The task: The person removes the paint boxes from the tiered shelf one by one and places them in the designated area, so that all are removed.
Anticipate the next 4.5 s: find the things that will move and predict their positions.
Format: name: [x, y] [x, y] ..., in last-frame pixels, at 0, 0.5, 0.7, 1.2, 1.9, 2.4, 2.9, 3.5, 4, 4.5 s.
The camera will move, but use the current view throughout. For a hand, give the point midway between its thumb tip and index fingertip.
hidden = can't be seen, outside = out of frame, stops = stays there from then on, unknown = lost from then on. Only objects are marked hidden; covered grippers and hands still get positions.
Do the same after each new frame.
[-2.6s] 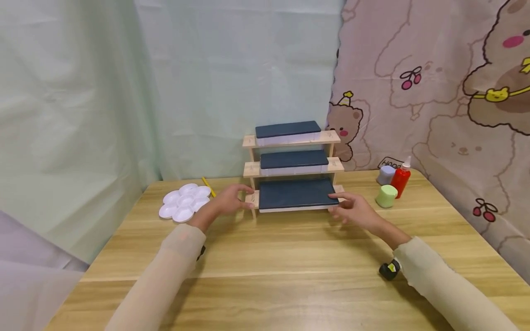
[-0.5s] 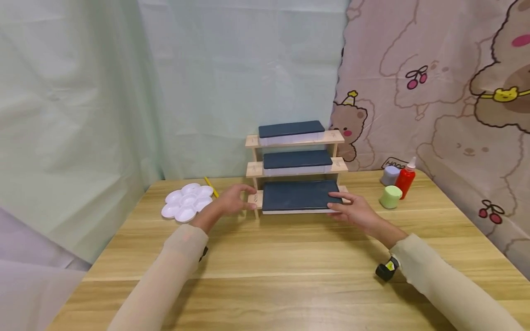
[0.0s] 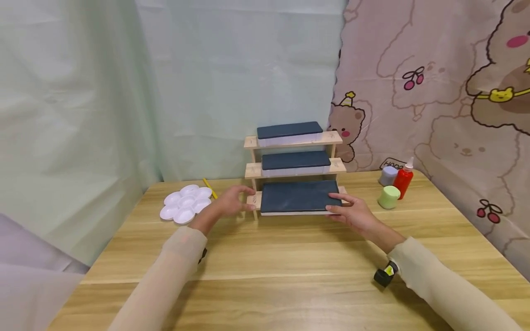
dark blue paint box with white base: [301, 197] [302, 198] [303, 199] [305, 200] [312, 205] [316, 211] [321, 217] [324, 221] [327, 223] [331, 224]
right hand: [320, 201] [322, 200] [324, 200] [328, 201] [336, 205] [341, 211] [344, 214] [348, 218] [351, 221] [355, 221]

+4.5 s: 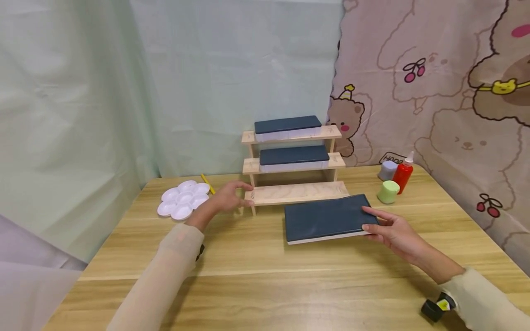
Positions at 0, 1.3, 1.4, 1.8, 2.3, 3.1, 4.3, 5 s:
dark blue paint box with white base: [330, 219] [339, 221] [340, 221] [341, 221] [341, 221] [342, 222] stops
right hand: [354, 216] [362, 217] [362, 217] [365, 219] [363, 221] [363, 224] [365, 232] [367, 236]

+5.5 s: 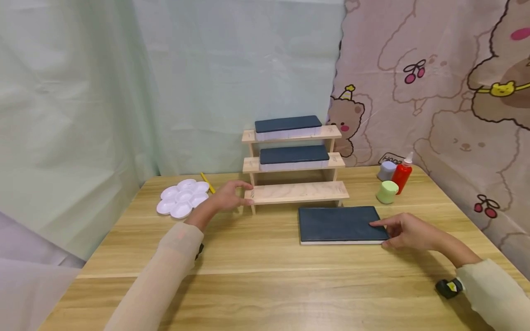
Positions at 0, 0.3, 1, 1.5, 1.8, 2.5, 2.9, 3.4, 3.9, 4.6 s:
right hand: [368, 237] [369, 237] [368, 227] [360, 217] [358, 214] [348, 203] [346, 194] [341, 189] [339, 182] [334, 180]

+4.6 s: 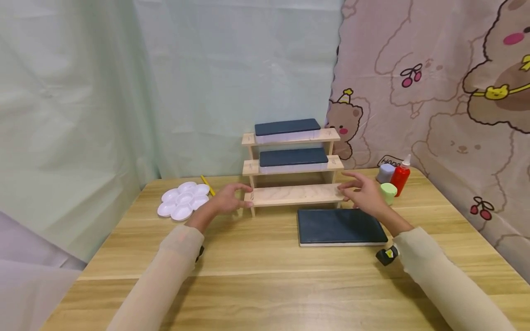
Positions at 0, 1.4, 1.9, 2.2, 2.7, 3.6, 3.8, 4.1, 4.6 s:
right hand: [333, 182] [315, 166] [311, 167] [312, 167] [313, 165] [315, 160] [313, 162] [313, 166] [317, 169]

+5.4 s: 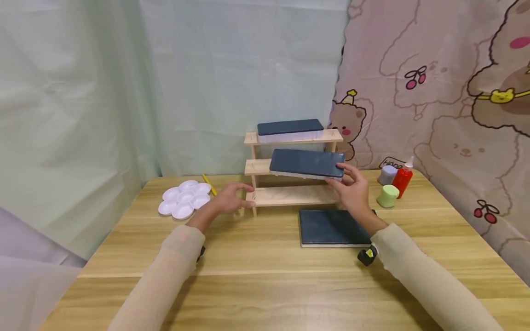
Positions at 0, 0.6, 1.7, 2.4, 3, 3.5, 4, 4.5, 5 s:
dark blue paint box with clear base: [307, 165] [306, 167] [306, 181] [304, 191] [301, 198] [298, 204] [296, 209] [292, 212] [290, 214]
right hand: [324, 171] [325, 175] [327, 190] [325, 197] [321, 203] [318, 206] [314, 209] [309, 211] [306, 211]

